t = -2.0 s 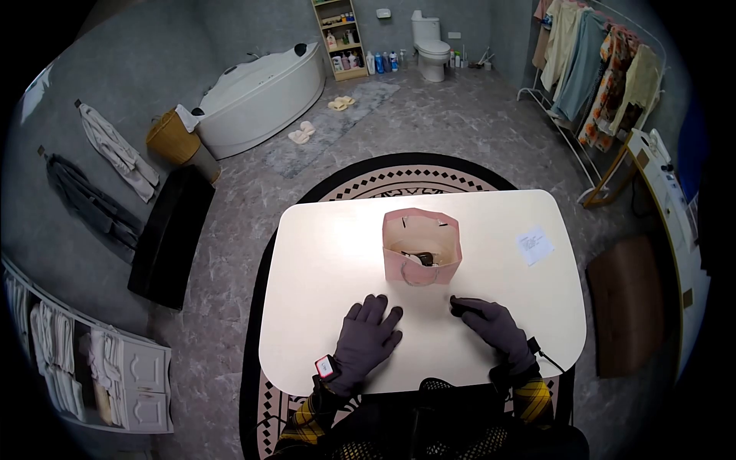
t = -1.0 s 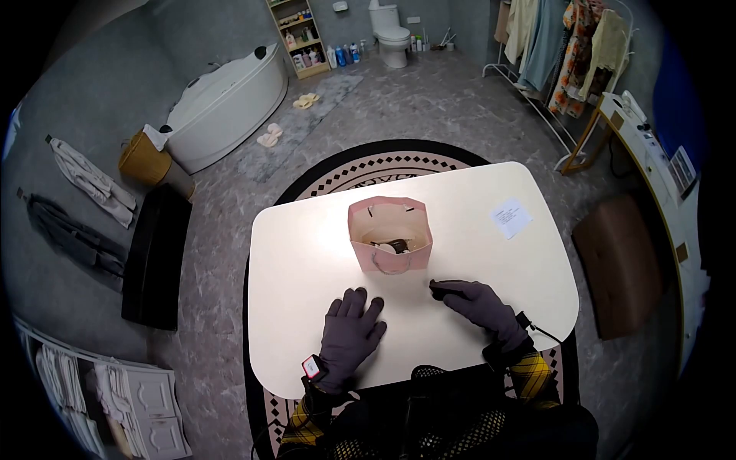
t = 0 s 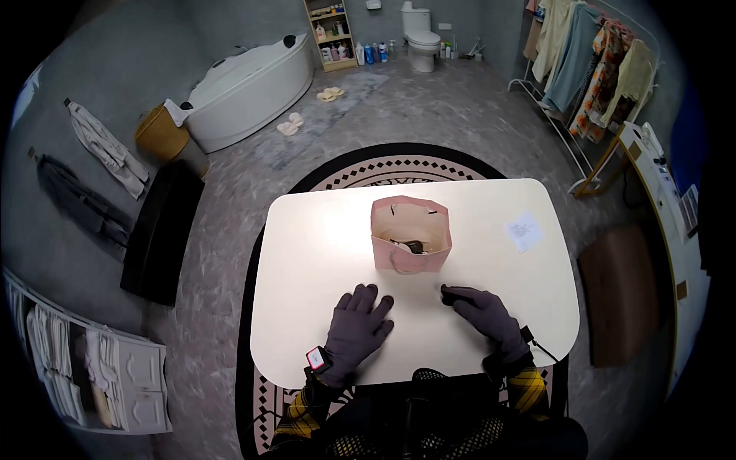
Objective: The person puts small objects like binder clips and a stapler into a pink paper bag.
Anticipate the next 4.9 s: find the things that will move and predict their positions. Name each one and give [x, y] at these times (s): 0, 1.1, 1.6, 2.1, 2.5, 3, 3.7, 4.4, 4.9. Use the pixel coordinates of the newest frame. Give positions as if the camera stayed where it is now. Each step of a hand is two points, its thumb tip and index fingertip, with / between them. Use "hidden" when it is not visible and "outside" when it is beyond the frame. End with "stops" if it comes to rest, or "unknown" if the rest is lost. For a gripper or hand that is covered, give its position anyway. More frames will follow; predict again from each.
left hand: [388, 320]/[388, 297] [388, 319]/[388, 298] [388, 319]/[387, 302] [369, 252]/[334, 283] [391, 213]/[385, 201] [394, 225]/[393, 206] stops
right hand: [455, 304]/[447, 288] [454, 303]/[446, 287] [454, 304]/[445, 289] [455, 252]/[440, 230] [393, 225]/[389, 217] [395, 237]/[382, 219] [399, 234]/[387, 220] [415, 210]/[393, 209] [408, 232]/[393, 221]

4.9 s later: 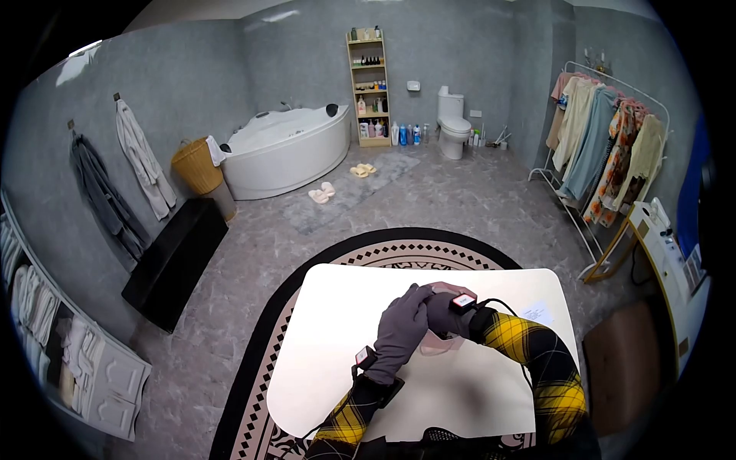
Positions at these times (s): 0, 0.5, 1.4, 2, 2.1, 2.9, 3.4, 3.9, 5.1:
right hand: [430, 312]/[417, 301] [432, 317]/[425, 297] [438, 296]/[423, 289] [436, 322]/[434, 312] [429, 317]/[431, 310] [438, 323]/[429, 314] [439, 323]/[436, 314] [436, 318]/[425, 310] [439, 303]/[450, 297]

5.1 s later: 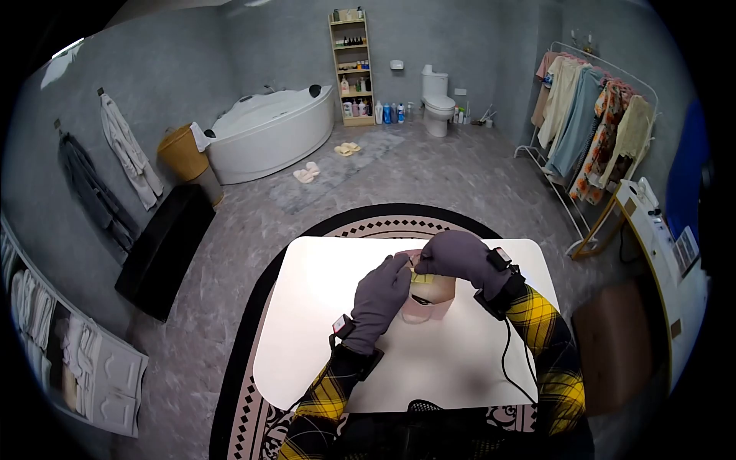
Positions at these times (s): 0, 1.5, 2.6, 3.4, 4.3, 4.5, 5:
yellow binder clip: [421, 277] [420, 357] stops
left hand: [406, 267]/[406, 255] [410, 356]/[412, 348] [309, 308]/[322, 298] [315, 313]/[331, 309] stops
right hand: [415, 270]/[428, 264] [414, 348]/[424, 344] [522, 303]/[508, 302] [521, 309]/[508, 305] stops

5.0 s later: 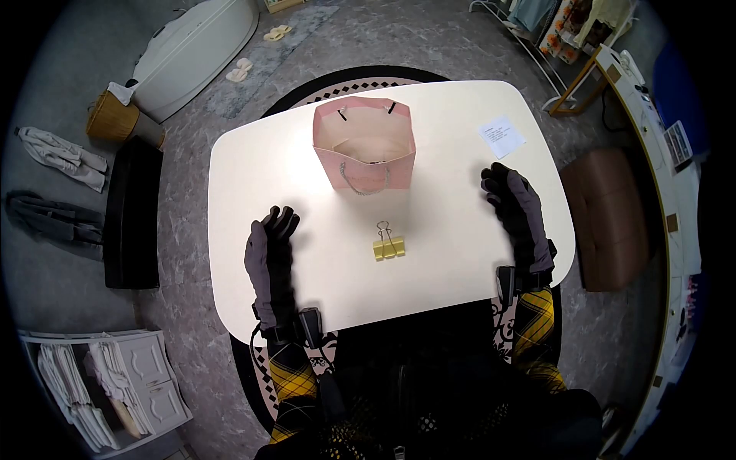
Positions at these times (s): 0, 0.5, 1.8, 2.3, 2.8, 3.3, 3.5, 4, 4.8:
yellow binder clip: [389, 246] [389, 246] [389, 246] [386, 243] [365, 114] hidden hidden hidden hidden
left hand: [252, 222]/[273, 207] [252, 223]/[274, 208] [353, 228]/[347, 208] [392, 229]/[377, 225] [352, 144]/[353, 134] [360, 142]/[358, 129] [362, 142]/[356, 128] [365, 136]/[359, 123] [286, 171]/[299, 173]
right hand: [511, 170]/[492, 164] [511, 170]/[492, 164] [425, 223]/[420, 201] [385, 231]/[391, 224] [390, 147]/[385, 118] [376, 141]/[366, 116] [378, 142]/[376, 122] [378, 137]/[380, 128] [478, 130]/[457, 122]

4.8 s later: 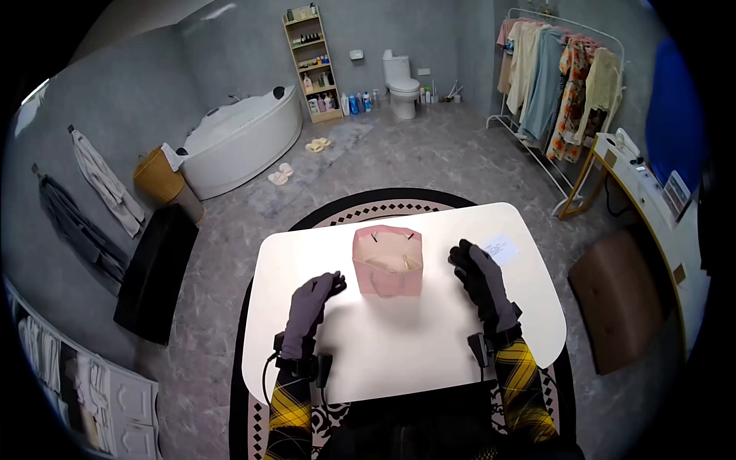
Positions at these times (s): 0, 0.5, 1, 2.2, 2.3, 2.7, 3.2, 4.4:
left hand: [327, 271]/[335, 275] [329, 291]/[345, 293] [329, 292]/[345, 291] [330, 293]/[347, 295] [327, 291]/[346, 293] [348, 230]/[363, 238] [400, 268]/[402, 260] [389, 269]/[398, 261]
right hand: [474, 246]/[460, 241] [456, 271]/[441, 271] [461, 270]/[444, 270] [461, 269]/[444, 268] [460, 269]/[443, 268] [418, 272]/[424, 231] [407, 280]/[410, 260] [409, 278]/[410, 262]

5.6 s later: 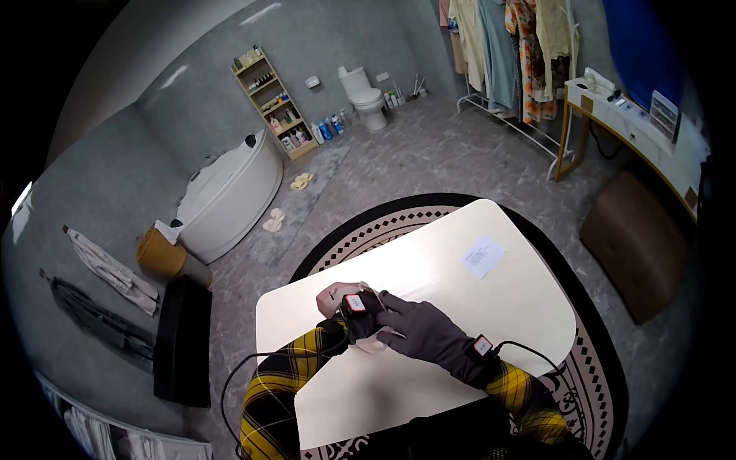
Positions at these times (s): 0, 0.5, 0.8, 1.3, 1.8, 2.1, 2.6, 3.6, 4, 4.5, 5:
left hand: [371, 300]/[375, 298] [371, 306]/[376, 306] [368, 316]/[375, 304] [347, 290]/[364, 289] [360, 296]/[373, 293] [365, 298]/[374, 295] [365, 301]/[372, 296] [374, 303]/[374, 301] [374, 315]/[363, 308] [371, 310]/[375, 295] [367, 300]/[370, 296]
right hand: [385, 332]/[387, 321] [385, 330]/[384, 313] [380, 331]/[377, 311] [380, 334]/[375, 311] [381, 332]/[376, 312] [381, 331]/[382, 313] [382, 334]/[385, 320] [382, 329]/[381, 310] [382, 330]/[379, 308] [383, 331]/[380, 309] [383, 329]/[388, 316]

